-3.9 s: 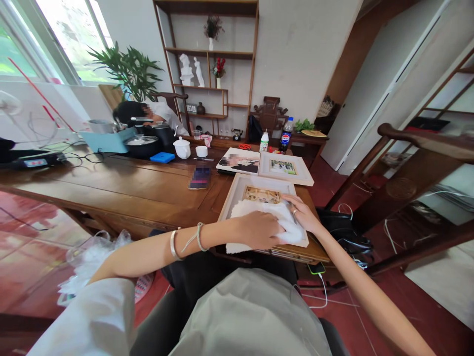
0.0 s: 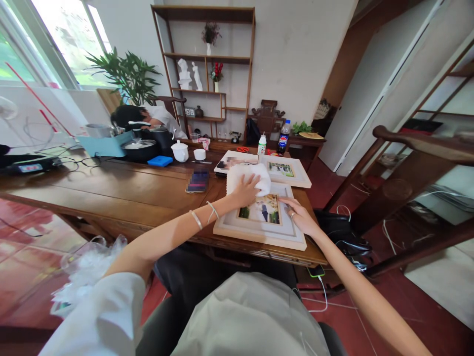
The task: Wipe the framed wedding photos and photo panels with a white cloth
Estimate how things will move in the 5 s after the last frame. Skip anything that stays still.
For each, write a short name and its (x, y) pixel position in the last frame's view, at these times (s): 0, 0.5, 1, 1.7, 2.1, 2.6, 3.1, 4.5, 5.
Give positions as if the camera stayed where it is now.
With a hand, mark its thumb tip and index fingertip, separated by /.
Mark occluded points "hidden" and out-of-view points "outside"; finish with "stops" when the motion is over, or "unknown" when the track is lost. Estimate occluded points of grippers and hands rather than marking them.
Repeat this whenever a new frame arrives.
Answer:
white cloth: (248, 180) (240, 214) (252, 187) (268, 222) (264, 216) (228, 198) (264, 182) (261, 193) (244, 223)
left hand: (253, 197)/(258, 192) (250, 233)/(254, 232) (260, 203)/(266, 201) (282, 244)/(285, 240) (279, 237)/(278, 236) (237, 213)/(243, 211) (268, 197)/(273, 196) (273, 210)/(276, 207) (249, 250)/(260, 244)

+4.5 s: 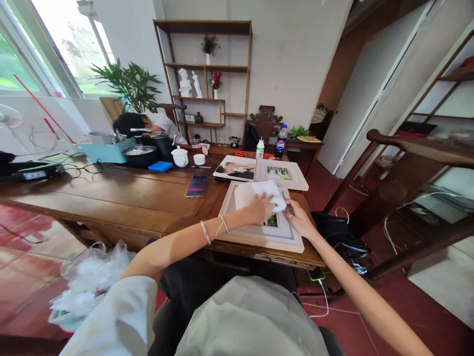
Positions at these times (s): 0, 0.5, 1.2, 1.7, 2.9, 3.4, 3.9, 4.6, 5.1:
white cloth: (259, 196) (242, 226) (222, 215) (205, 212) (201, 216) stops
framed wedding photo with golden background: (262, 215) (262, 215) (257, 207) (267, 209) (324, 211) (335, 205) (326, 177) (287, 173) (281, 174)
framed wedding photo with green garden: (278, 173) (278, 173) (278, 173) (278, 173) (280, 173) (279, 176) (291, 206) (279, 218) (272, 214)
left hand: (271, 213)/(274, 210) (247, 253)/(258, 246) (205, 241)/(228, 240) (199, 233)/(213, 236) (274, 178)/(268, 180) (277, 184)/(270, 183) (273, 221)/(266, 218) (263, 251)/(253, 246) (257, 246)/(252, 245)
right hand: (288, 215)/(280, 204) (287, 212)/(282, 198) (284, 218)/(289, 207) (302, 229)/(303, 216) (354, 249)/(359, 239) (374, 247)/(376, 232) (363, 203)/(360, 194) (309, 182)/(309, 177) (301, 181)/(303, 179)

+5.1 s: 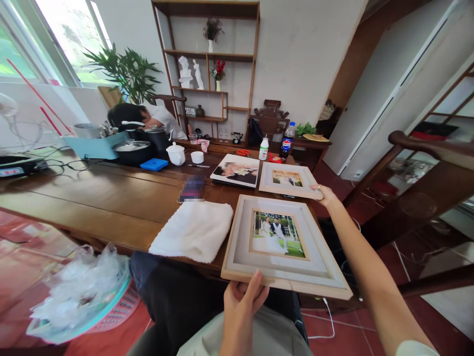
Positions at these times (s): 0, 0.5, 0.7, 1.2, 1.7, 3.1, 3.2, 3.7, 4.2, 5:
white cloth: (193, 229) (193, 229) (193, 229) (193, 229) (192, 223) (198, 203) (204, 190) (231, 201) (234, 191) (229, 213)
framed wedding photo with green garden: (278, 236) (276, 233) (274, 232) (270, 229) (271, 227) (271, 227) (268, 226) (264, 225) stops
left hand: (258, 272)/(252, 269) (256, 266)/(247, 262) (255, 264)/(247, 261) (249, 257)/(244, 255) (204, 265)/(212, 258) (198, 218)/(207, 212) (200, 209)/(210, 205) (238, 214)/(242, 216) (230, 207)/(244, 204) (233, 231)/(245, 226)
right hand: (309, 187)/(311, 185) (306, 187)/(307, 185) (306, 188)/(307, 185) (307, 183)/(311, 174) (306, 241)/(308, 220) (303, 239)/(302, 218) (300, 238)/(299, 217) (296, 237)/(291, 219) (294, 237)/(285, 224) (293, 236)/(283, 222)

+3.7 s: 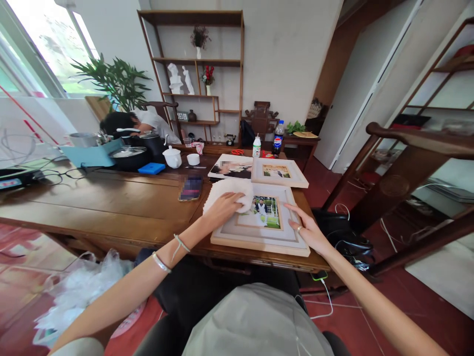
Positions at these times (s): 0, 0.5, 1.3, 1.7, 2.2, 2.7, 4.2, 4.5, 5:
white cloth: (229, 196) (230, 187) (227, 206) (233, 191) (233, 202) (235, 207) (247, 198) (268, 188) (226, 187)
left hand: (236, 205)/(240, 207) (228, 199)/(241, 196) (233, 220)/(243, 215) (237, 203)/(246, 201) (243, 219)/(248, 213) (241, 228)/(249, 223) (255, 215)/(263, 209) (268, 200)/(280, 199) (232, 199)/(239, 199)

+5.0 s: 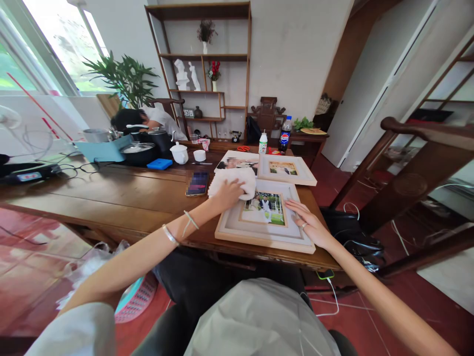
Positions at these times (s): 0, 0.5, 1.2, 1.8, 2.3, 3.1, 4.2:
white cloth: (233, 184) (266, 212) (265, 225) (235, 185) (232, 201) (240, 203) (245, 225)
left hand: (238, 196)/(245, 196) (278, 232)/(282, 226) (276, 250)/(280, 244) (243, 200)/(248, 197) (228, 217)/(242, 214) (250, 222)/(255, 219) (254, 253)/(256, 243)

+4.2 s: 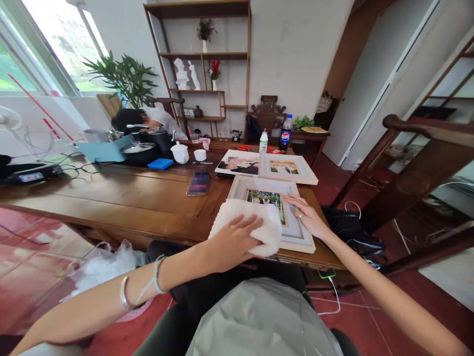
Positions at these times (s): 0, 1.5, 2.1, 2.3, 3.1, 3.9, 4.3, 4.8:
white cloth: (247, 224) (250, 182) (274, 231) (270, 217) (238, 212) (269, 182) (230, 179) (246, 219)
left hand: (255, 252)/(258, 242) (264, 199)/(262, 196) (297, 256)/(288, 247) (296, 239)/(290, 230) (255, 235)/(254, 231) (268, 194)/(278, 197) (236, 191)/(245, 190) (257, 240)/(260, 236)

